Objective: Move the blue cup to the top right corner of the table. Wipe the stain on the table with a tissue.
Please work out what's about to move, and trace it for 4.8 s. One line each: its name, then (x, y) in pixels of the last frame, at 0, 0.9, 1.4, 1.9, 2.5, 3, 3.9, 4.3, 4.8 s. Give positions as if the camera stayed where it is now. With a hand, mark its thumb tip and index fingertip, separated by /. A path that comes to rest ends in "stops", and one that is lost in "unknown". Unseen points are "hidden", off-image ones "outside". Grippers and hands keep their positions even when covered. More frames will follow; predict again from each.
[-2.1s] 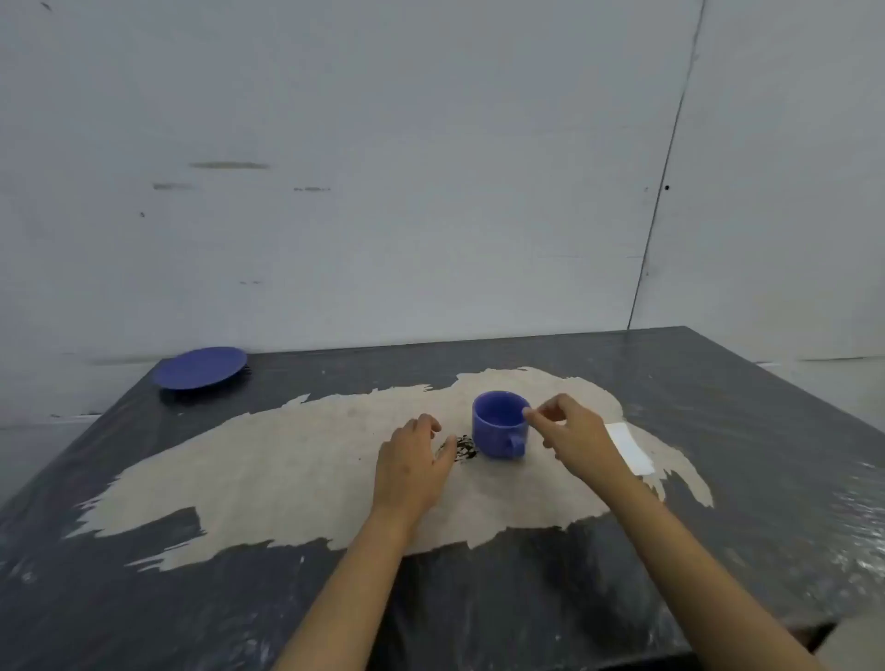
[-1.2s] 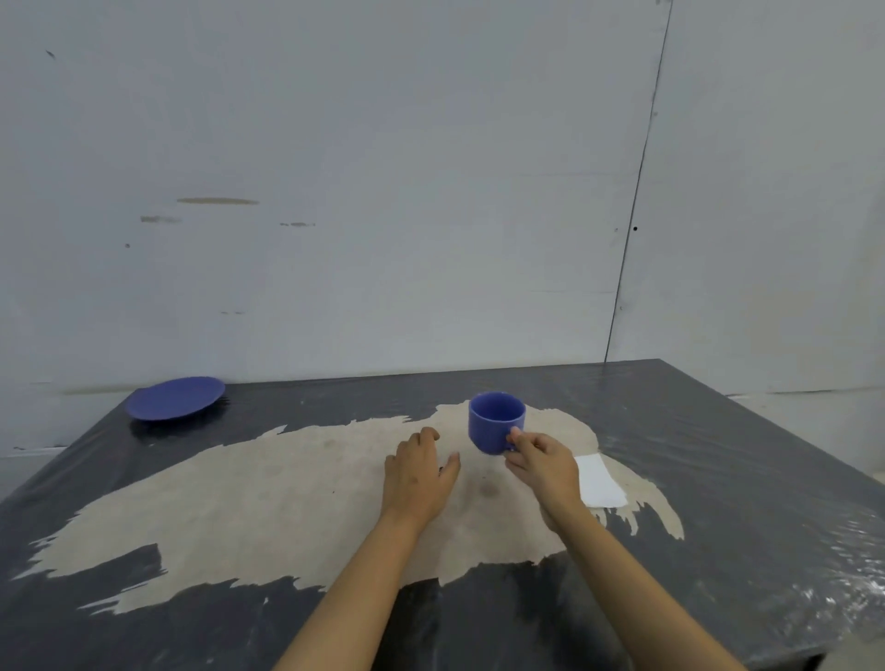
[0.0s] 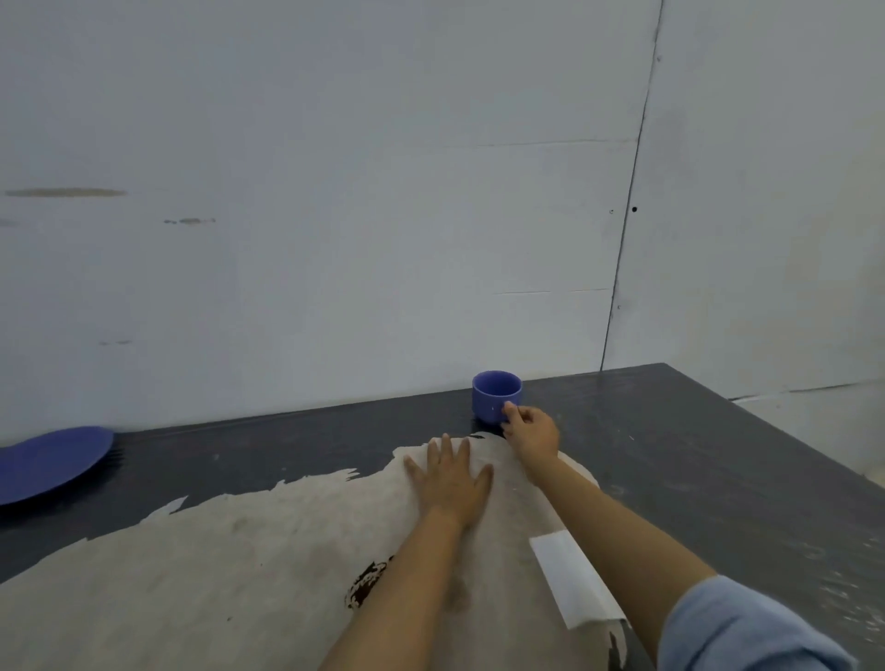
white tissue: (577, 577) (577, 577) (590, 589) (463, 593) (370, 590) (369, 577) (346, 593) (360, 635) (348, 606)
left hand: (488, 462)/(463, 435) (540, 529)/(530, 528) (543, 555)/(532, 549) (335, 557)/(345, 561) (292, 599)/(302, 591) (276, 582)/(279, 627) (274, 578)/(286, 624) (275, 581)/(286, 624) (273, 578)/(291, 603)
right hand: (508, 405)/(504, 421) (558, 503)/(558, 497) (577, 542)/(579, 533) (458, 539)/(441, 534) (385, 558)/(387, 527) (370, 579)/(365, 542) (357, 596)/(347, 563) (376, 635)/(354, 597) (355, 608)/(346, 578)

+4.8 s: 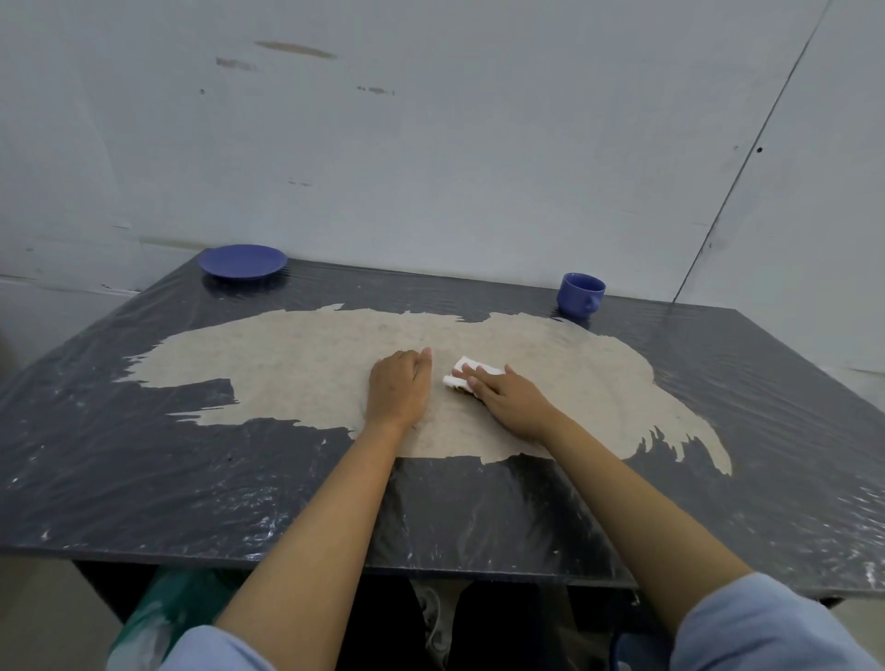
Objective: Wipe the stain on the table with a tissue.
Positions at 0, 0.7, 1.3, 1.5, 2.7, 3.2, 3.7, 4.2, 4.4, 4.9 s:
white tissue: (470, 374) (485, 369) (493, 388) (513, 393) (507, 380) (499, 370) (502, 374) (507, 374) (508, 379) (499, 381)
left hand: (423, 346)/(423, 373) (424, 347)/(423, 375) (437, 342)/(445, 346) (511, 377)/(511, 362) (513, 392)/(518, 367) (501, 379)/(506, 355) (503, 384)/(509, 359) (513, 387)/(517, 362) (517, 391)/(518, 364) (478, 373)/(487, 373)
right hand: (473, 377)/(461, 368) (488, 372)/(477, 361) (538, 333)/(497, 352) (563, 346)/(532, 353) (563, 351)/(541, 368) (557, 354)/(537, 371) (558, 352)/(538, 369) (558, 352)/(539, 368) (551, 354)/(535, 361) (521, 369)/(517, 389)

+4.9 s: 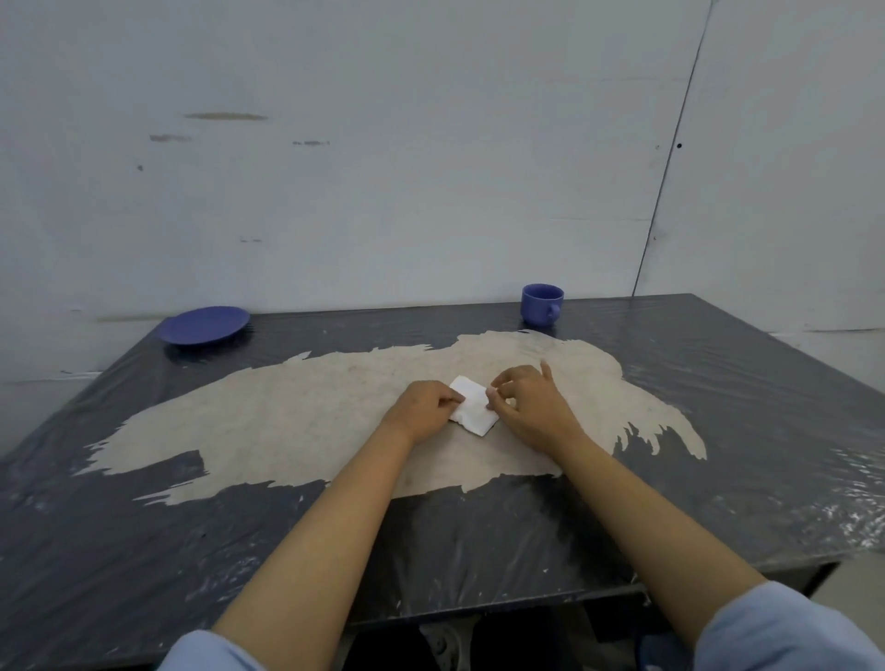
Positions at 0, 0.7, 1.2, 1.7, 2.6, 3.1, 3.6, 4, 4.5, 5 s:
white tissue: (472, 404) (465, 417) (467, 420) (466, 424) (454, 423) (457, 393) (443, 420) (454, 388) (451, 419) (423, 415)
left hand: (451, 400)/(460, 397) (446, 405)/(453, 400) (449, 426)/(452, 404) (446, 424)/(450, 414) (403, 390)/(413, 403) (399, 388)/(413, 402) (394, 388)/(405, 404) (382, 387)/(396, 400) stops
right hand: (490, 389)/(491, 409) (484, 422)/(477, 413) (485, 423)/(480, 413) (488, 418)/(475, 412) (458, 430)/(463, 427) (465, 394)/(466, 389) (453, 419)/(451, 415) (462, 387)/(461, 384) (468, 415)/(460, 413) (440, 409)/(430, 409)

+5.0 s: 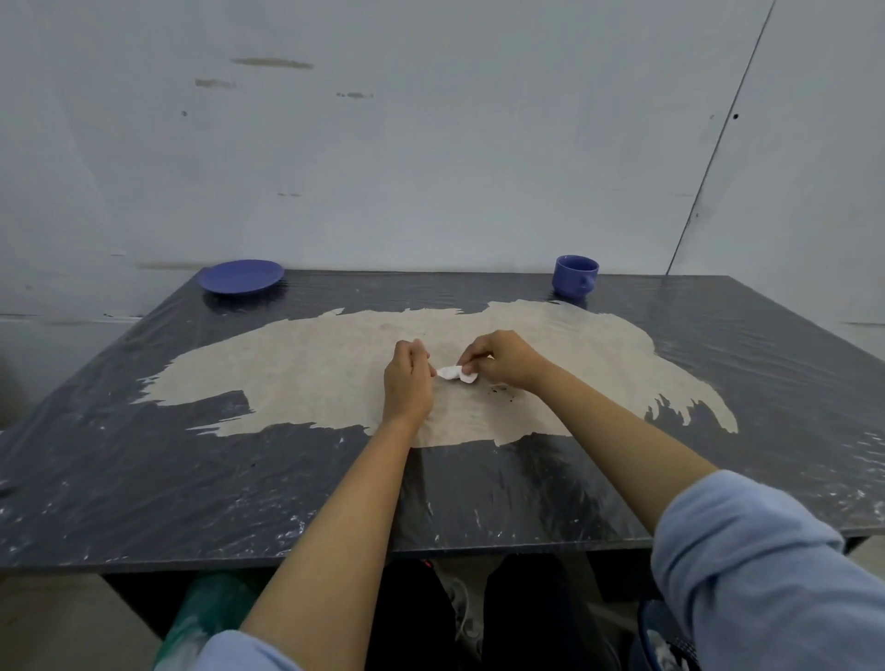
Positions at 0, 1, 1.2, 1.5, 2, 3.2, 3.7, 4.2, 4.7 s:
white tissue: (456, 374) (522, 376) (499, 373) (496, 359) (491, 385) (502, 396) (500, 396) (496, 395) (499, 408)
left hand: (415, 344)/(427, 357) (424, 344)/(433, 360) (425, 344)/(434, 362) (423, 345)/(433, 362) (445, 350)/(460, 372) (489, 396)/(492, 391) (469, 365)/(462, 373) (441, 366)/(451, 376) (440, 365)/(453, 377)
right hand: (473, 369)/(462, 368) (534, 377)/(529, 373) (510, 375)/(506, 372) (506, 358)/(501, 356) (505, 380)/(495, 378) (510, 390)/(507, 385) (495, 384)/(506, 390) (484, 399)/(501, 383) (502, 402)/(498, 398)

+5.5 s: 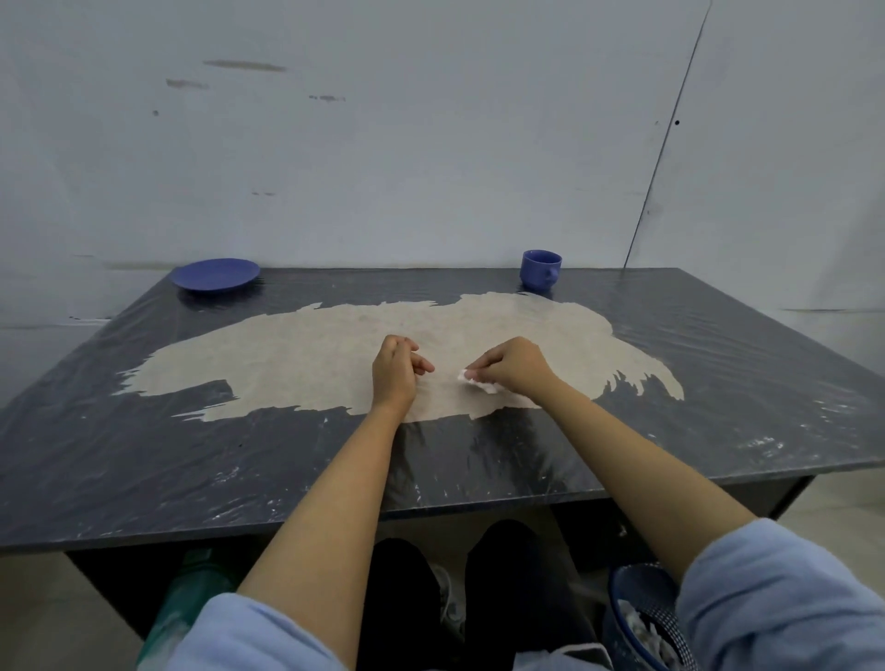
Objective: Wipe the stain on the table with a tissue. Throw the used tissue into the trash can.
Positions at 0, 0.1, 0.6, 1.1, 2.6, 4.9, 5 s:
white tissue: (477, 380) (491, 366) (455, 393) (448, 363) (654, 402) hidden hidden
left hand: (401, 346)/(416, 351) (399, 347)/(414, 351) (391, 347)/(406, 349) (413, 326)/(429, 332) (603, 363)/(622, 378) (662, 635)/(661, 647) (663, 630)/(666, 646)
right hand: (471, 373)/(471, 369) (484, 360)/(485, 356) (446, 388)/(447, 382) (445, 359)/(446, 355) (655, 402)/(652, 402) (698, 625)/(700, 637) (705, 612)/(702, 632)

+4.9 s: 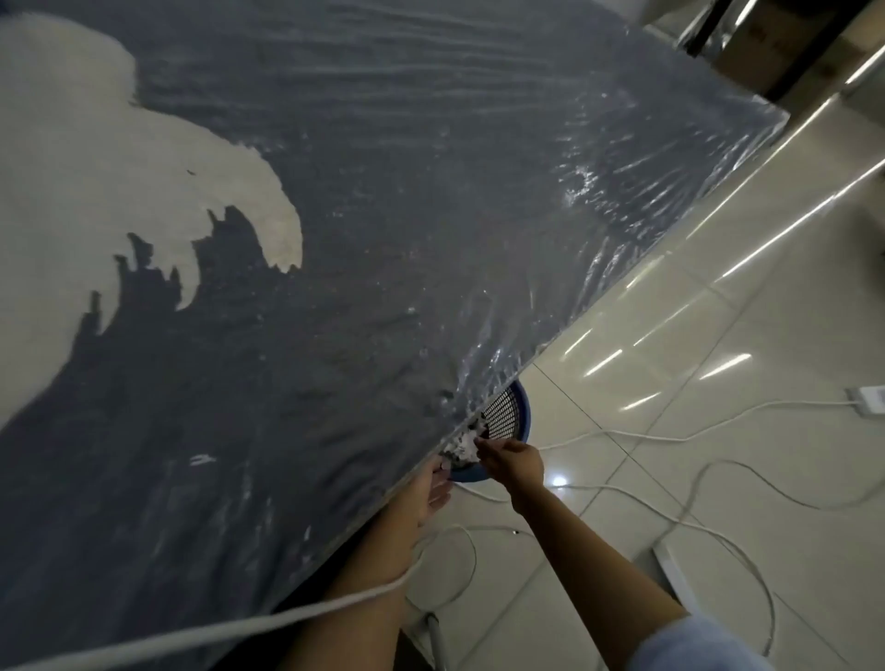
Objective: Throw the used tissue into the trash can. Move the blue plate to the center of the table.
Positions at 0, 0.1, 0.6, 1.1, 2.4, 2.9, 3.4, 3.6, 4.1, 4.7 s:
left hand: (449, 461)/(452, 467) (448, 462)/(454, 469) (493, 418)/(504, 426) (451, 295)/(509, 337) unknown
right hand: (477, 443)/(480, 452) (479, 431)/(479, 453) (552, 390)/(521, 396) (709, 179)/(592, 204) unknown

